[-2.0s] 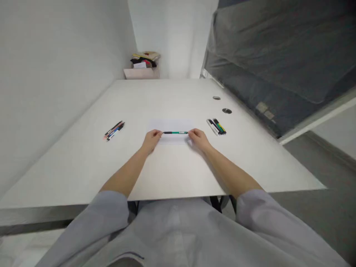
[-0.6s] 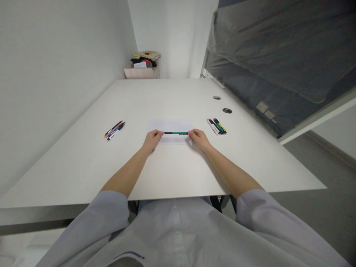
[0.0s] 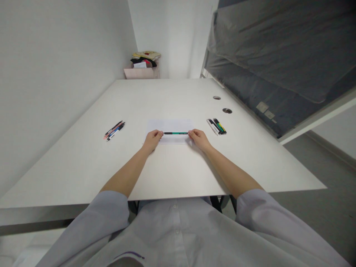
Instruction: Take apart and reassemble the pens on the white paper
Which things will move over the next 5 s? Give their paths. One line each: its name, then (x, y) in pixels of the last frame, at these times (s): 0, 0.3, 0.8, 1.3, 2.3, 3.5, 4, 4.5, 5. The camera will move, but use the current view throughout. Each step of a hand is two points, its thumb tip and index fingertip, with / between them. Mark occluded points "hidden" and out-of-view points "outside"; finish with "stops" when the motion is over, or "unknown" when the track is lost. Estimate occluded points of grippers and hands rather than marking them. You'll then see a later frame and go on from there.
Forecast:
left hand: (163, 131)/(162, 137) (163, 131)/(162, 137) (163, 131)/(162, 137) (163, 131)/(162, 136) (163, 131)/(161, 138) (167, 137)/(169, 135) stops
right hand: (187, 130)/(190, 138) (187, 130)/(191, 138) (187, 130)/(190, 138) (188, 130)/(190, 137) (184, 136)/(183, 140) (183, 139)/(180, 138) stops

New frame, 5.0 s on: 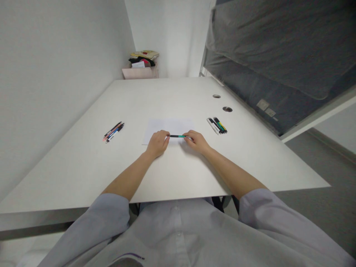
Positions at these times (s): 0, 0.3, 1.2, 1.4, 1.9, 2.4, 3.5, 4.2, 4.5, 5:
green and black pen: (180, 136) (181, 136) (182, 136) (182, 136) (195, 129) (186, 133) stops
thin ink refill: hidden hidden hidden hidden (167, 135) (172, 138) (180, 137) (183, 138) stops
small silver pen tip cone: hidden hidden hidden hidden (159, 135) (164, 138) (168, 137) stops
left hand: (168, 138)/(170, 136) (169, 138)/(170, 137) (169, 139)/(169, 137) (168, 139)/(169, 138) (161, 136)/(162, 136) (166, 139)/(168, 139) (169, 138)/(170, 139) (168, 139)/(170, 138) (169, 138)/(170, 139) (167, 137)/(164, 130)
right hand: (184, 138)/(181, 138) (185, 138)/(181, 138) (186, 138)/(182, 137) (186, 138)/(182, 137) (199, 131)/(195, 129) (190, 134)/(187, 133) (184, 137)/(182, 136) (180, 141)/(179, 142) (182, 139)/(181, 138) (186, 138)/(191, 127)

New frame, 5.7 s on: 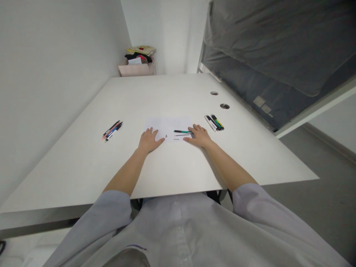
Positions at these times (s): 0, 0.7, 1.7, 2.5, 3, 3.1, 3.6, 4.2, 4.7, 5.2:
left hand: (164, 138)/(157, 130) (164, 139)/(157, 130) (163, 138)/(156, 130) (170, 141)/(171, 142) (169, 140)/(170, 141) (169, 140)/(170, 141) (171, 139)/(173, 140) (166, 137)/(166, 136) (170, 139)/(173, 137) (170, 139)/(172, 137)
right hand: (184, 139)/(188, 128) (183, 139)/(188, 128) (184, 139)/(188, 129) (181, 138)/(180, 138) (179, 139)/(177, 140) (179, 139)/(177, 141) (177, 139)/(176, 139) (179, 138)/(177, 137) (179, 139)/(177, 139) (180, 140)/(174, 138)

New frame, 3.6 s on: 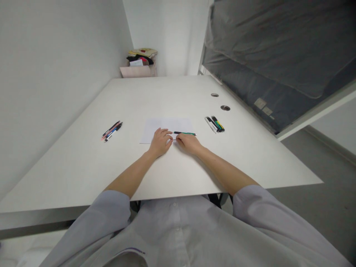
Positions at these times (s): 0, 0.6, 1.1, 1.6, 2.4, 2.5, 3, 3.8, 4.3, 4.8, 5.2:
thin ink refill: (176, 139) (180, 137) (178, 138) (177, 139) (175, 140) (175, 140) (174, 141) (168, 138) (165, 136) (169, 137) (169, 138)
left hand: (171, 140)/(173, 141) (166, 138)/(166, 137) (170, 140)/(173, 138) (170, 140)/(172, 138) (173, 142)/(175, 141) (172, 141)/(174, 140) (172, 142)/(174, 143) (163, 140)/(164, 140) (161, 138)/(163, 138) (163, 139)/(165, 138) (167, 139)/(168, 139)
right hand: (177, 140)/(176, 140) (179, 139)/(177, 139) (179, 140)/(177, 140) (180, 141)/(174, 139) (179, 140)/(174, 140) (179, 140)/(174, 140) (178, 142)/(173, 142) (185, 134)/(182, 133) (190, 134)/(186, 132) (185, 135)/(181, 135) (181, 138)/(177, 137)

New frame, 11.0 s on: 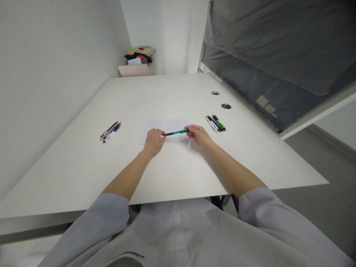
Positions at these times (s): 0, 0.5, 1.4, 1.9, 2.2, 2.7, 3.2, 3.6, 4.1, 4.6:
green and black pen: (177, 132) (181, 130) (192, 130) (191, 132) (196, 130) (191, 129) (183, 129) (177, 130) (180, 134) (209, 126)
left hand: (165, 137)/(166, 136) (169, 136)/(169, 136) (169, 139)/(165, 133) (169, 139)/(164, 132) (169, 139)/(164, 132) (176, 134)/(179, 132) (169, 134)/(171, 134) (163, 132)/(166, 132) (162, 132)/(164, 129) (158, 130)/(158, 128)
right hand: (187, 128)/(184, 130) (193, 121)/(186, 125) (183, 133)/(185, 136) (182, 135)/(184, 137) (186, 130)/(188, 133) (178, 130)/(181, 132) (197, 117)/(184, 129) (187, 125)/(183, 128) (186, 137)/(186, 139) (211, 128)/(212, 130)

